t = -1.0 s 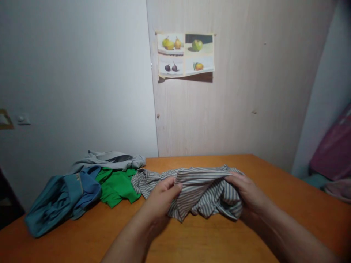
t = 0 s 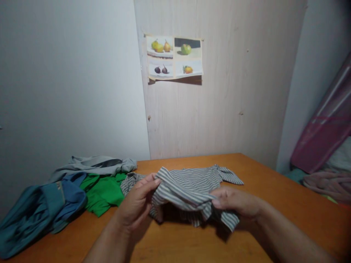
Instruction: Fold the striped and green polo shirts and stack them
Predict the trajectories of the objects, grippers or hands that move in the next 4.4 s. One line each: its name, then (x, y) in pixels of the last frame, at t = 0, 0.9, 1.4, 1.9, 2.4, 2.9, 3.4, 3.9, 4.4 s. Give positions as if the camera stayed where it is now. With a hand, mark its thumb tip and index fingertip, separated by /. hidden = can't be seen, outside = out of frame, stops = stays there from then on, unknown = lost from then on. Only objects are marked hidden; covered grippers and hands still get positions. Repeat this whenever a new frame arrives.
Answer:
gray and white striped polo shirt: (188, 190) (186, 208) (190, 208) (188, 220) (185, 222) (190, 223) (188, 223) (190, 226) (191, 225)
left hand: (166, 181)/(169, 179) (166, 210)/(165, 211) (165, 189)/(163, 198) (158, 196)/(155, 187) (154, 193)/(153, 197) (152, 181)/(152, 188) (152, 189)/(148, 179) (156, 192)/(149, 192) (149, 183)/(147, 188)
right hand: (213, 200)/(207, 204) (212, 200)/(214, 201) (217, 187)/(215, 197) (217, 186)/(217, 183) (219, 186)/(220, 189) (219, 180)/(221, 185) (213, 185)/(214, 174) (217, 186)/(218, 190) (223, 172)/(224, 178)

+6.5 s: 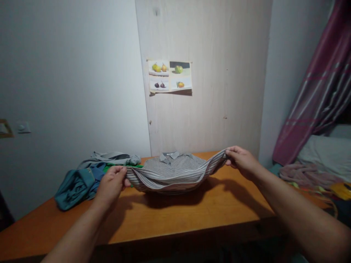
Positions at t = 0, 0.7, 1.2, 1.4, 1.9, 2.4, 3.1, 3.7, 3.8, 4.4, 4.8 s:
gray and white striped polo shirt: (174, 172) (170, 151) (172, 161) (171, 179) (172, 180) (175, 186) stops
left hand: (130, 167)/(128, 171) (127, 133)/(124, 136) (125, 168)/(123, 173) (128, 190)/(124, 199) (119, 203)/(114, 204) (114, 223)/(113, 221) (162, 209)/(158, 199) (159, 216)/(153, 201) (159, 216)/(153, 201) (164, 216)/(165, 215) (169, 228)/(171, 222)
right hand: (224, 151)/(226, 153) (216, 126)/(217, 129) (219, 156)/(221, 159) (220, 179)/(224, 183) (229, 183)/(231, 192) (230, 189)/(235, 199) (201, 199)/(200, 190) (213, 201)/(214, 190) (213, 201)/(214, 190) (213, 200)/(214, 189) (213, 203)/(210, 196)

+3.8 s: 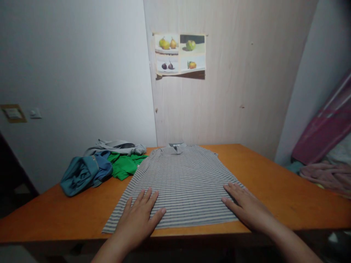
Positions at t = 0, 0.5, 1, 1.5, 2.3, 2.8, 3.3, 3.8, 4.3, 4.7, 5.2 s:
left hand: (164, 211)/(158, 194) (169, 213)/(171, 213) (175, 227)/(176, 220) (175, 228)/(176, 220) (172, 209)/(175, 211) (170, 211)/(173, 210) (169, 208)/(173, 209) (171, 208)/(173, 210) (173, 216)/(173, 211) stops
right hand: (224, 200)/(225, 188) (224, 199)/(225, 187) (225, 204)/(221, 194) (202, 223)/(204, 227) (198, 208)/(200, 214) (197, 205)/(200, 212) (197, 205)/(200, 212) (197, 205)/(203, 214) (200, 216)/(199, 217) (200, 214)/(199, 215) (207, 200)/(207, 201)

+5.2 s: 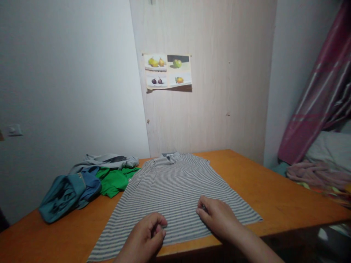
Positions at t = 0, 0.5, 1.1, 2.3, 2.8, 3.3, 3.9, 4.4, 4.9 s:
gray and white striped polo shirt: (173, 192) (173, 192) (173, 192) (176, 200) (179, 212) (183, 225) stops
right hand: (201, 211)/(201, 212) (201, 211)/(201, 211) (201, 211)/(201, 212) (232, 243)/(236, 249) unknown

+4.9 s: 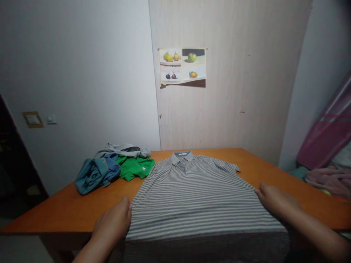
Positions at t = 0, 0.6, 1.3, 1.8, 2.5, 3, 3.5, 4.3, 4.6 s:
gray and white striped polo shirt: (193, 210) (188, 203) (188, 203) (186, 199) (187, 203) (186, 200) stops
left hand: (131, 206)/(129, 212) (142, 198)/(141, 200) (143, 188)/(143, 191) (161, 178)/(160, 181) (154, 179)/(152, 179) (145, 161)/(143, 162) (153, 169)/(145, 176) (140, 157)/(140, 160) (137, 155)/(136, 158)
right hand: (257, 190)/(262, 196) (212, 174)/(213, 177) (194, 175)/(194, 171) stops

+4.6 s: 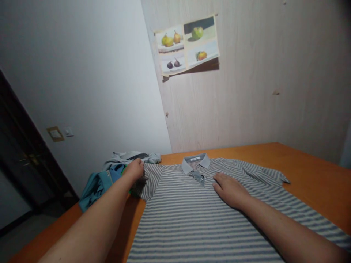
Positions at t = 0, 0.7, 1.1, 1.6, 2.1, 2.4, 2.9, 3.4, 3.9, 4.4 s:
left hand: (143, 164)/(143, 167) (138, 187)/(135, 185) (139, 165)/(137, 168) (137, 171)/(138, 170) (178, 175)/(177, 175) (178, 170)/(176, 171) (188, 171)/(192, 170) (190, 163)/(189, 161) (195, 171)/(197, 172) (209, 178)/(198, 172)

